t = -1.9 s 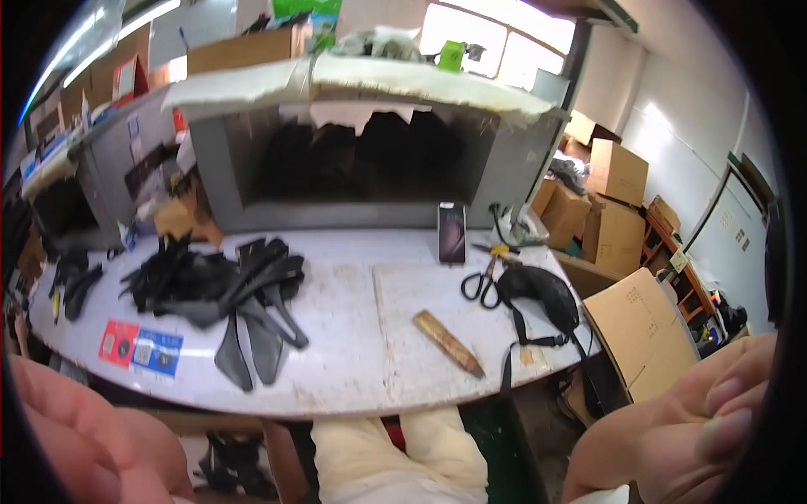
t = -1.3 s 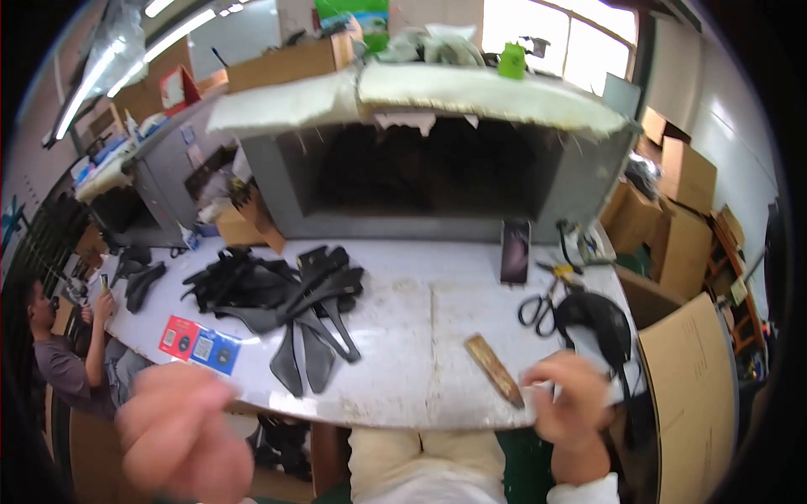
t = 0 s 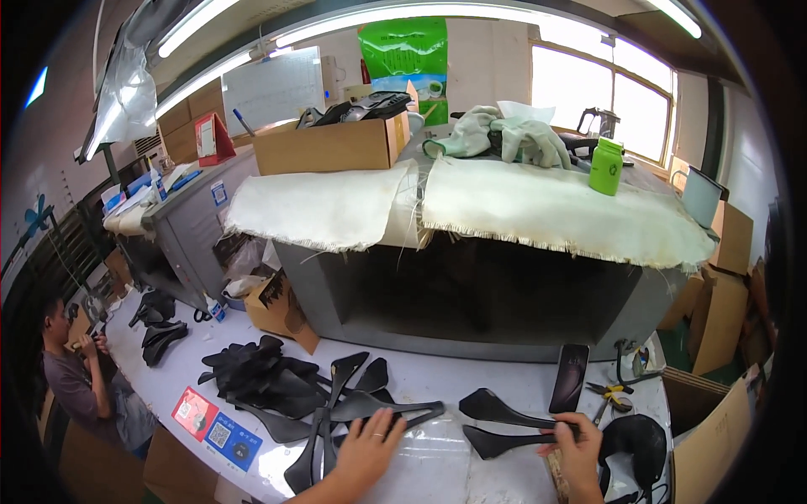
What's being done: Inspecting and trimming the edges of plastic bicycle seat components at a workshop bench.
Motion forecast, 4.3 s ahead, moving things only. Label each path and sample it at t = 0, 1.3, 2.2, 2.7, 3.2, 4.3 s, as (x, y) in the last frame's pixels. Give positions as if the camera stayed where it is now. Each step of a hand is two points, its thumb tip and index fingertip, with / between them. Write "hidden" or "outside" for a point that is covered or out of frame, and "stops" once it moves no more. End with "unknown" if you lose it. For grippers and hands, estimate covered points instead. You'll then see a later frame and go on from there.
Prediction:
black foam saddle pad with slot: (507, 426) hidden hidden (360, 473) (430, 503) (511, 493)
glossy black plastic saddle shell: hidden hidden hidden (483, 484) outside outside
black foam saddle pad with slot: (372, 412) (363, 430) stops
left hand: (387, 446)/(400, 420) (302, 474)/(332, 471) (299, 479)/(328, 502) (362, 480)/(393, 484) (420, 483)/(437, 488) outside/(486, 492)
right hand: (557, 426)/(553, 418) (459, 331)/(460, 321) (409, 256)/(415, 244) (525, 429)/(523, 422) outside outside/(514, 490)

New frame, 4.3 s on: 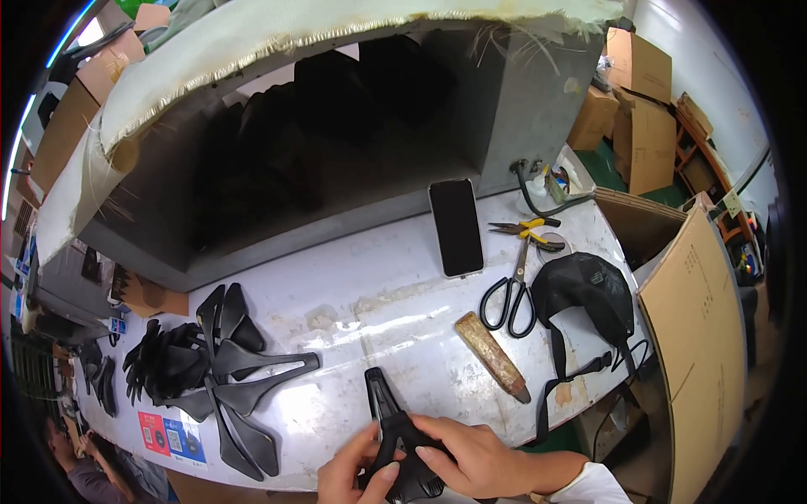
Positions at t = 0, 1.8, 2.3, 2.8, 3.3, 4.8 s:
black foam saddle pad with slot: (396, 435) (388, 420) (387, 423) (387, 426) (389, 421) (418, 425)
glossy black plastic saddle shell: (401, 451) (396, 443) (393, 435) (389, 434) (392, 441) (411, 451)
left hand: (391, 462)/(380, 425) (375, 438)/(371, 407) (368, 418)/(366, 387) (375, 428)/(373, 402) (385, 433)/(377, 400) (392, 401)/(375, 360)
right hand: (418, 459)/(416, 414) (419, 431)/(399, 393) (409, 417)/(391, 381) (407, 433)/(392, 390) (403, 436)/(398, 406) (454, 490)/(436, 437)

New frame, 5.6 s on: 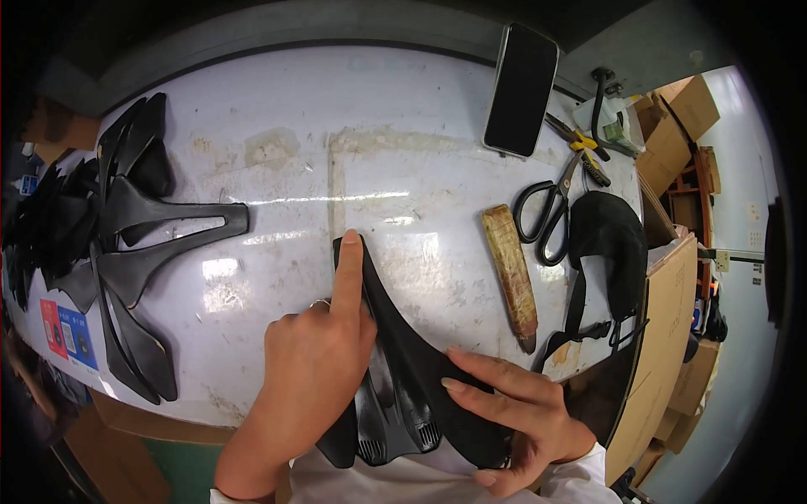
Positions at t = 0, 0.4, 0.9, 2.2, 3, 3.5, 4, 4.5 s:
black foam saddle pad with slot: (396, 357) (395, 354) (389, 358) (358, 354) (363, 347) (363, 430) (393, 455) (409, 462)
glossy black plastic saddle shell: (383, 393) (382, 391) (376, 387) (359, 372) (365, 367) (364, 436) (393, 455) (409, 462)
left hand: (356, 316)/(343, 242) (358, 315)/(345, 240) (354, 328)/(339, 244) (360, 458)/(315, 381) (366, 446)/(336, 383) (331, 420)/(346, 408) (378, 477)/(385, 466) (402, 493)/(395, 479)
right hand: (461, 465)/(445, 389) (424, 448)/(423, 389) (423, 444)/(415, 387) (406, 441)/(401, 383) (408, 442)/(403, 384) (432, 490)/(416, 455) (447, 424)/(408, 402) (419, 437)/(400, 429)

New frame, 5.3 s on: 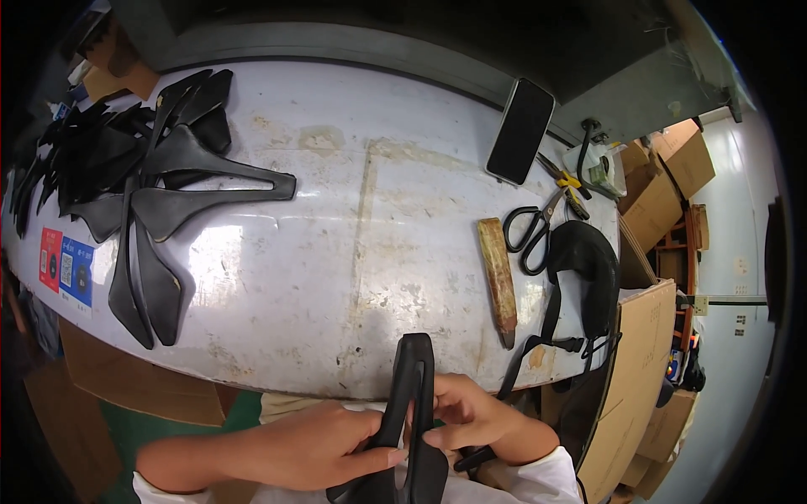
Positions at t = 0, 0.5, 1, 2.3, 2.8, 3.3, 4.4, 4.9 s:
black foam saddle pad with slot: (406, 431) (407, 428) (393, 425) (385, 392) (392, 418) (390, 420) (402, 420) (404, 420)
glossy black plastic saddle shell: (406, 431) (407, 428) (393, 425) (385, 392) (392, 418) (390, 420) (402, 420) (404, 420)
left hand: (405, 456)/(383, 453) (402, 456)/(387, 449) (390, 458)/(395, 450) (335, 356)/(346, 323) (376, 405)/(385, 358) (403, 400)/(382, 363) (426, 398)/(432, 382) (417, 402)/(426, 387)
right hand: (421, 438)/(399, 407) (420, 442)/(393, 402) (418, 422)/(390, 430) (459, 357)/(444, 335) (420, 387)/(412, 339) (400, 378)/(398, 387) (433, 478)/(449, 464) (440, 487)/(451, 465)

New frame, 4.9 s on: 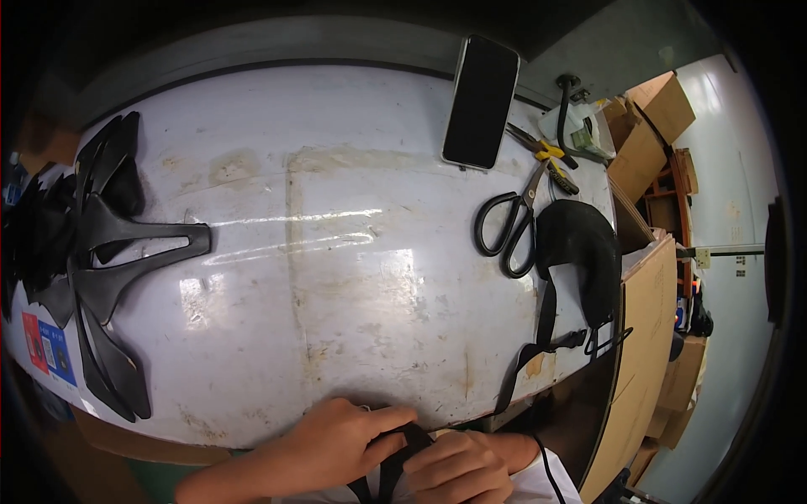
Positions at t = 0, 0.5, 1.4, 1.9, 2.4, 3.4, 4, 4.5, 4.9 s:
black foam saddle pad with slot: (391, 464) (391, 464) (368, 456) (327, 405) (427, 420) (446, 424) (366, 436) stops
glossy black plastic saddle shell: (391, 464) (391, 464) (368, 456) (327, 405) (427, 420) (446, 424) (366, 436) stops
knife with tape-wrapped brown handle: hidden (438, 448) (520, 485) (537, 448) outside (443, 486) (444, 496) outside outside
left hand: (403, 444)/(411, 425) (393, 449)/(407, 428) (355, 441)/(363, 422) (256, 460)/(214, 419) (392, 467)/(405, 432) (407, 477)/(425, 439) (351, 482)/(319, 478) (344, 497)/(360, 452) (351, 499)/(361, 451)
right hand: outside outside (496, 495)/(473, 487) (489, 433)/(489, 402) outside outside outside outside outside

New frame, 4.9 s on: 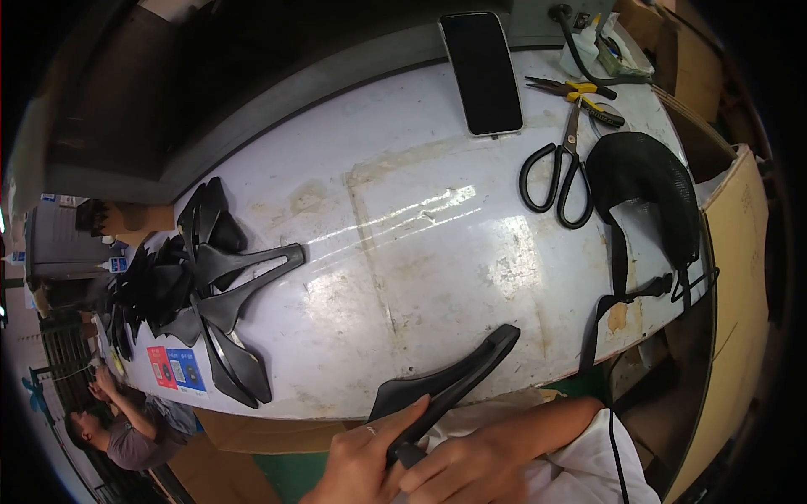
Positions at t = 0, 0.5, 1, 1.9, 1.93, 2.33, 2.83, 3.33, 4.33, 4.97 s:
black foam saddle pad with slot: (438, 391) (447, 393) (449, 392) (460, 388) (457, 391) (450, 398) (443, 398) (420, 419) (392, 430) (394, 433)
glossy black plastic saddle shell: (438, 391) (447, 393) (449, 392) (460, 388) (457, 391) (450, 398) (443, 398) (420, 419) (392, 430) (394, 433)
knife with tape-wrapped brown handle: (416, 459) (538, 487) (533, 486) (536, 462) (537, 463) (514, 483) (552, 462) (574, 426) (530, 467) (523, 476)
left hand: (419, 453)/(428, 407) (414, 456)/(434, 409) (415, 453)/(431, 412) (474, 403)/(440, 386) (473, 403)/(434, 387) (461, 410)/(419, 409) (496, 386)/(456, 396) (483, 427)/(439, 427) (391, 452)/(334, 431) (392, 453)/(356, 442)
right hand: outside outside outside (500, 461)/(492, 449) (500, 462)/(491, 449) (474, 501)/(477, 486) (516, 453)/(510, 444) (517, 428)/(517, 388) (448, 452)/(472, 426) (454, 453)/(492, 425)

